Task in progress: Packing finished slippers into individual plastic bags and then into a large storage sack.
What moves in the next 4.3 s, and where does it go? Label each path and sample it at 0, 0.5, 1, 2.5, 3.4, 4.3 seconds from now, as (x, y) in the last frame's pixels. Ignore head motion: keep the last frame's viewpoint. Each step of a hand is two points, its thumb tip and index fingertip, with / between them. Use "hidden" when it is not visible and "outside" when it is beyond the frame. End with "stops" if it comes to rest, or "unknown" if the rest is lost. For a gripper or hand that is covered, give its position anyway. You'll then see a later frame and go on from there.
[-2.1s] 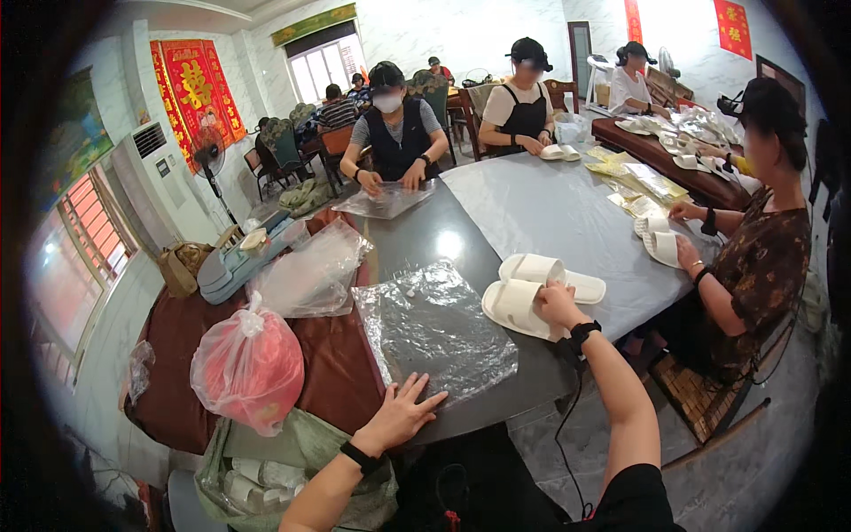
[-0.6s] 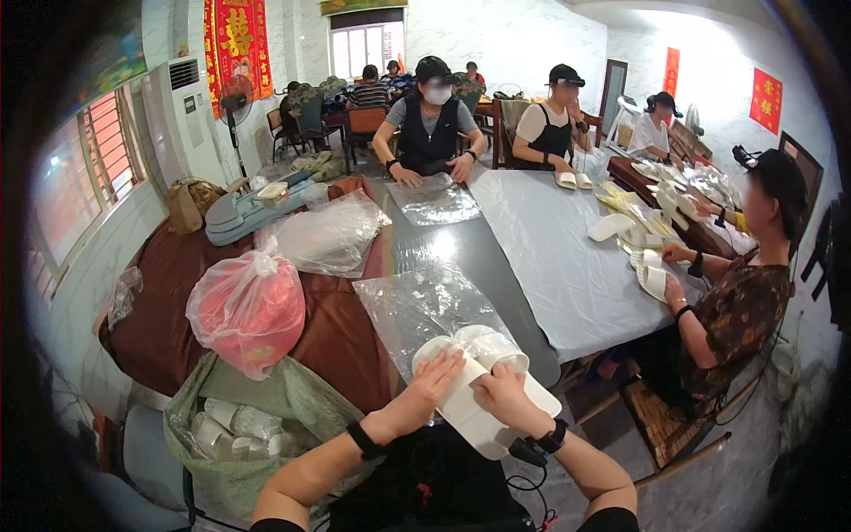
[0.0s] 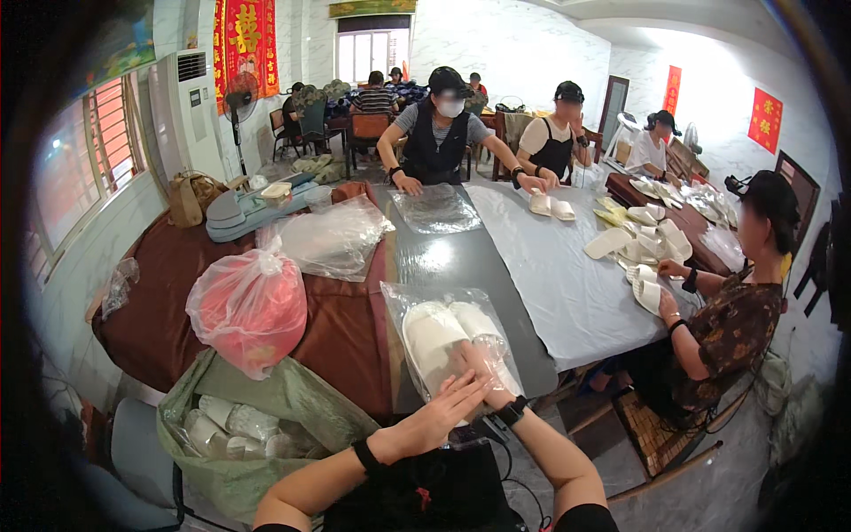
pair of white slippers: (455, 348) (437, 348) (438, 349) (438, 359) (312, 357) (210, 462)
clear plastic bag: (449, 346) (441, 357) (441, 375) (441, 362) (321, 349) (211, 464)
green woven sack: (259, 432) (259, 432) (259, 432) (259, 432) (246, 449) (213, 445)
left hand: (440, 422)/(481, 386) (434, 443)/(467, 417) (407, 432)/(440, 406) (406, 418)/(407, 389) (272, 528)/(275, 514) (194, 531)/(192, 518)
right hand: (439, 358)/(442, 356) (424, 362)/(423, 346) (525, 405)/(519, 397) (460, 435)/(440, 397) (396, 351)/(392, 352) (257, 517)/(242, 511)

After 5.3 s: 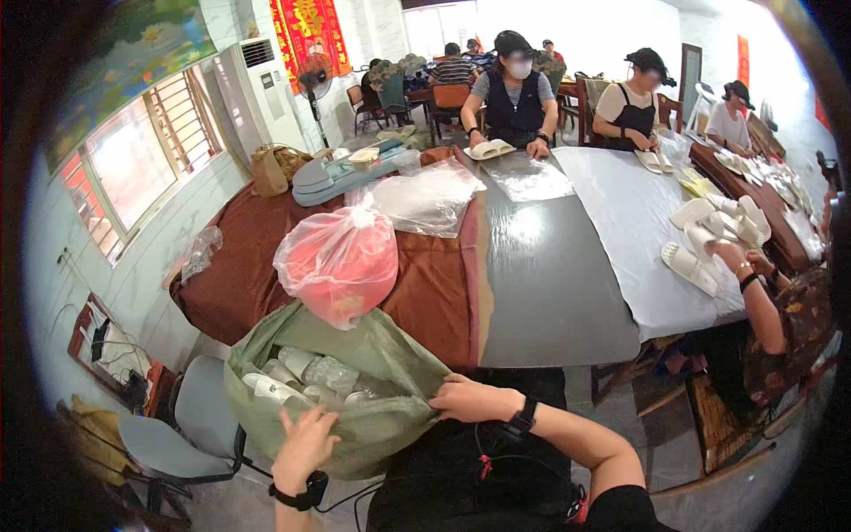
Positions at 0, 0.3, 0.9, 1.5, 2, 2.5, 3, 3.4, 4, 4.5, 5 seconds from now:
pair of white slippers: (694, 263) (694, 263) (694, 263) (694, 263) (694, 263) (694, 263) (694, 263) (694, 263) (694, 263) (694, 263) (641, 257)
clear plastic bag: hidden hidden hidden (425, 194) (417, 203) (544, 297) (517, 326) (521, 312) (517, 302) (489, 292) (496, 291)
left hand: (336, 444)/(335, 419) (378, 421)/(386, 388) (469, 371)/(487, 332) (461, 284)/(460, 253) (449, 268)/(438, 246) (498, 386)/(491, 373) (438, 354)/(424, 340) (474, 375)/(488, 343) (500, 376)/(502, 323) (500, 365)/(505, 340) (490, 359)/(501, 336)
right hand: (445, 420)/(434, 408) (510, 366)/(501, 338) (550, 343)/(558, 324) (559, 350)/(566, 328) (550, 348)/(557, 328) (581, 349)/(585, 335) (604, 323)/(604, 312) (589, 345)/(596, 350) (591, 368)/(591, 359) (593, 321)/(587, 309) (623, 260)/(660, 254)

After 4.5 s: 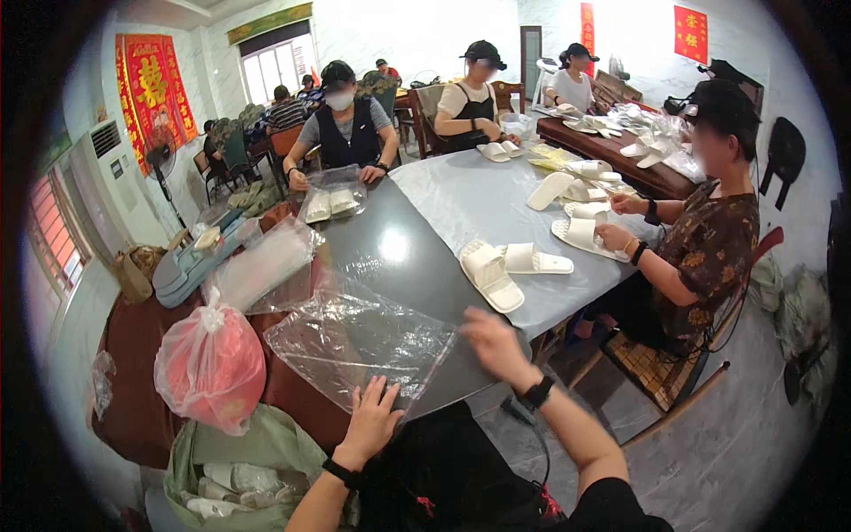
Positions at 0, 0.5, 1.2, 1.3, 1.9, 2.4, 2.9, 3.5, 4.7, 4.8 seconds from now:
pair of white slippers: (509, 269) (502, 265) (497, 267) (483, 271) (504, 307) (459, 399) (423, 381) (407, 370) (392, 354) (392, 354)
clear plastic bag: (362, 346) (368, 343) (372, 347) (364, 347) (362, 350) (376, 350) (360, 343) (395, 368) (409, 381) (409, 381)
left hand: (402, 411)/(397, 386) (390, 409)/(390, 385) (387, 412)/(399, 400) (385, 410)/(396, 393) (389, 404)/(394, 374) (421, 415)/(416, 376) (428, 430)/(446, 389) (429, 446)/(448, 405) (391, 442)/(405, 422) (392, 443)/(405, 423)
right hand: (478, 339)/(467, 330) (493, 262)/(532, 241) (499, 271)/(494, 268) (497, 277)/(491, 277) (531, 320)/(514, 306) (485, 398)/(462, 394) (441, 393)/(430, 378) (422, 382)/(410, 364) (521, 366)/(496, 355) (524, 357)/(494, 342)

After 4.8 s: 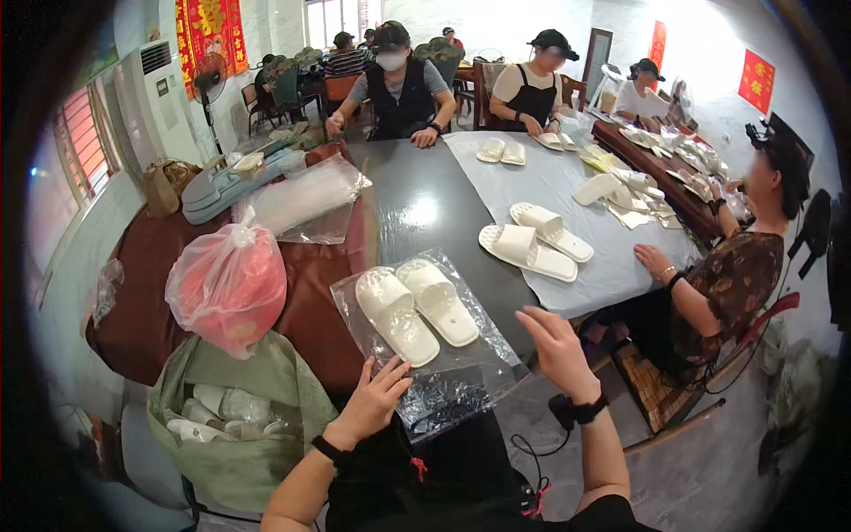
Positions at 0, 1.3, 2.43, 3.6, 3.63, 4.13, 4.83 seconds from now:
pair of white slippers: (416, 309) (416, 309) (396, 304) (252, 450) (249, 448) (228, 430) (228, 430)
clear plastic bag: (425, 339) (406, 320) (397, 304) (253, 455) (251, 452) (230, 431) (230, 431)
green woven sack: (237, 412) (237, 412) (244, 426) (199, 442) (200, 439) (234, 430) (250, 419)
left hand: (393, 399)/(411, 381) (378, 399)/(394, 365) (304, 512)/(311, 498) (261, 529)/(261, 522) (260, 524)/(261, 518) (282, 514)/(272, 490) (299, 469)/(292, 444)
right hand: (544, 338)/(521, 316) (472, 350)/(466, 320) (455, 291)/(439, 281) (298, 483)/(297, 477) (295, 480)/(293, 474) (313, 433)/(309, 429) (383, 396)/(363, 380)

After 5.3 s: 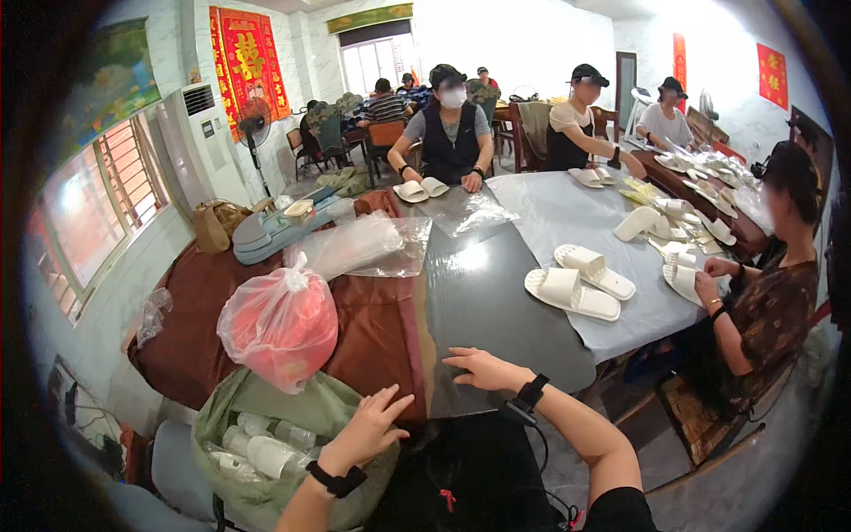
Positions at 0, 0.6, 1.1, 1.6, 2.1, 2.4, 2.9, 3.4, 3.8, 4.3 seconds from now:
stack of clear plastic bags: (346, 246) (346, 246) (364, 245) (347, 250) (373, 253) (434, 298) (455, 305) (451, 299) (427, 299) (406, 303)
left hand: (408, 435)/(413, 396) (411, 406)/(402, 374) (420, 417)/(406, 387) (406, 416)/(398, 381) (400, 412)/(395, 380) (400, 409)/(392, 390) (376, 343)/(371, 321) (381, 324)/(367, 301) (392, 344)/(371, 303) (387, 373)/(362, 336)
right hand: (457, 380)/(444, 359) (408, 322)/(396, 299) (402, 281)/(405, 275) (381, 267)/(378, 269) (421, 272)/(415, 273) (519, 299)/(510, 296) (521, 315)/(525, 320) (502, 290)/(504, 302) (463, 309)/(477, 274) (448, 303)/(463, 269)

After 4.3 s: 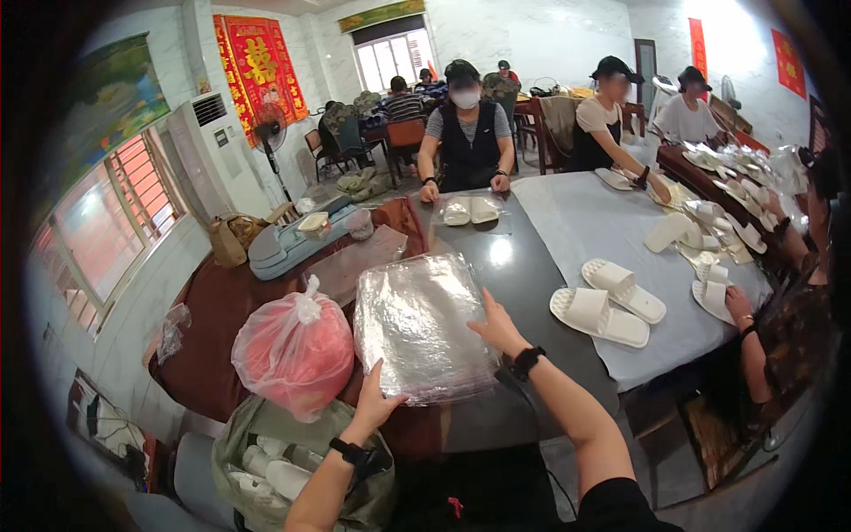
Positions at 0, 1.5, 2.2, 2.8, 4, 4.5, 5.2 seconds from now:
stack of clear plastic bags: (423, 327) (460, 337) stops
pair of white slippers: (609, 305) (609, 305) (609, 305) (609, 305) (606, 357) (583, 375) (577, 376)
left hand: (405, 395)/(379, 358) (466, 412)/(471, 379) unknown
right hand: (468, 323)/(485, 286) (556, 379)/(558, 354) (611, 296)/(626, 281) (610, 286)/(603, 271) (622, 362)/(618, 358) (600, 380)/(595, 373) (577, 385)/(582, 384)

